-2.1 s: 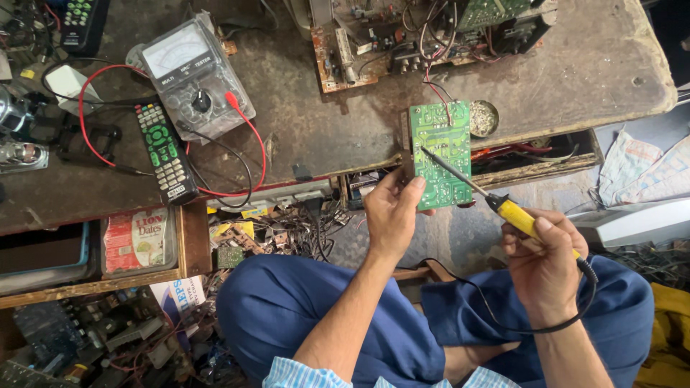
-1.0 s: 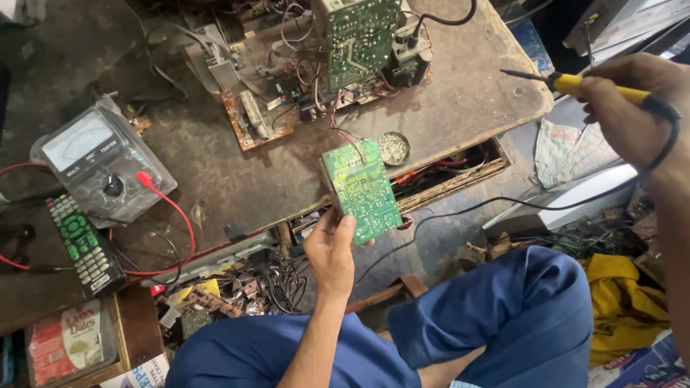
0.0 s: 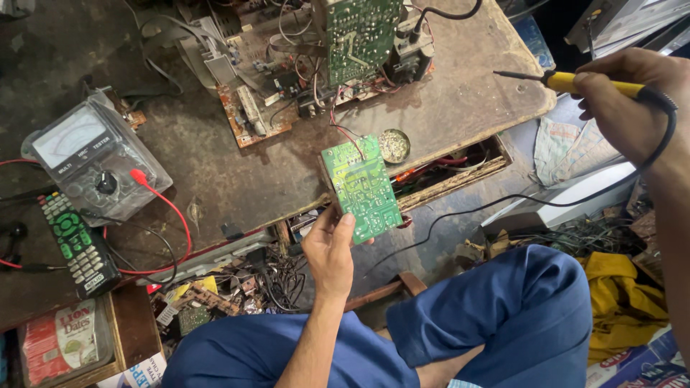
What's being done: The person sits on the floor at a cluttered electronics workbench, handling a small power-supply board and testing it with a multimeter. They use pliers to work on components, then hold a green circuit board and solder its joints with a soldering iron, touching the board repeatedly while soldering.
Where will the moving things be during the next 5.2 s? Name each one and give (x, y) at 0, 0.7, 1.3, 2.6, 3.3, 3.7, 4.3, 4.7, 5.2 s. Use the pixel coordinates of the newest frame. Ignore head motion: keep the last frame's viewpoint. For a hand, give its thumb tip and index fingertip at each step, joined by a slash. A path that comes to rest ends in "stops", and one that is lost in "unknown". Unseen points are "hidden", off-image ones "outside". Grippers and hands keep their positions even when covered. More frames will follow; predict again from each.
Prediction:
green circuit board: (361, 189) (369, 182) (372, 180) (372, 180) (377, 178) stops
yellow-handled soldering iron: (563, 82) (530, 171) (463, 216) (453, 212) (470, 230) (445, 251) (428, 262) (431, 262) (425, 264)
left hand: (347, 216)/(353, 200) (355, 211)/(358, 195) (357, 209)/(359, 192) (358, 208)/(361, 192) (372, 212)/(370, 195) stops
right hand: (583, 71)/(586, 66) (567, 178)/(549, 179) (494, 218)/(477, 215) (475, 212)/(464, 215) (494, 241)/(487, 233) (463, 265)/(469, 250) (441, 279)/(448, 264) (445, 281)/(452, 266) (438, 283)/(445, 267)

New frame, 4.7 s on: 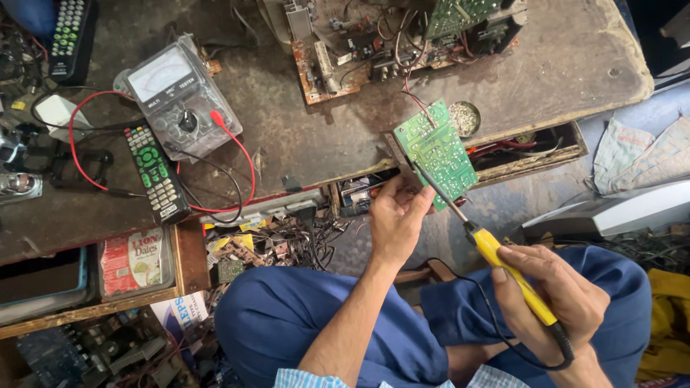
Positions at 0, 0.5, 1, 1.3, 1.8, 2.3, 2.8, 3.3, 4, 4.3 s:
yellow-handled soldering iron: (486, 245) (481, 245) (474, 247) (540, 210) (548, 165) (531, 217) (524, 204) (526, 204) (497, 241) (484, 247)
right hand: (500, 266)/(510, 251) (493, 265)/(504, 250) (483, 267)/(495, 254) (553, 223)/(559, 218) (575, 173)/(572, 168) (567, 227)/(549, 217) (553, 204)/(536, 202) (557, 208)/(538, 204) (513, 255)/(521, 246) (497, 265)/(508, 249)

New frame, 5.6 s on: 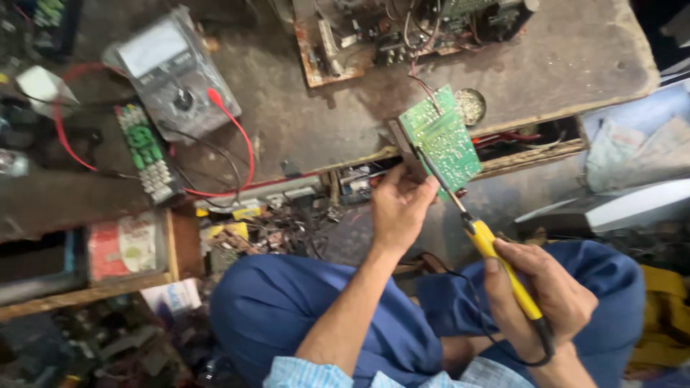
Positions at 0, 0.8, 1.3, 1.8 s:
yellow-handled soldering iron: (483, 238) (544, 194) (587, 141) (657, 97)
right hand: (495, 253)/(506, 240) (563, 210)/(566, 199) (612, 149)/(606, 143) outside/(683, 90)

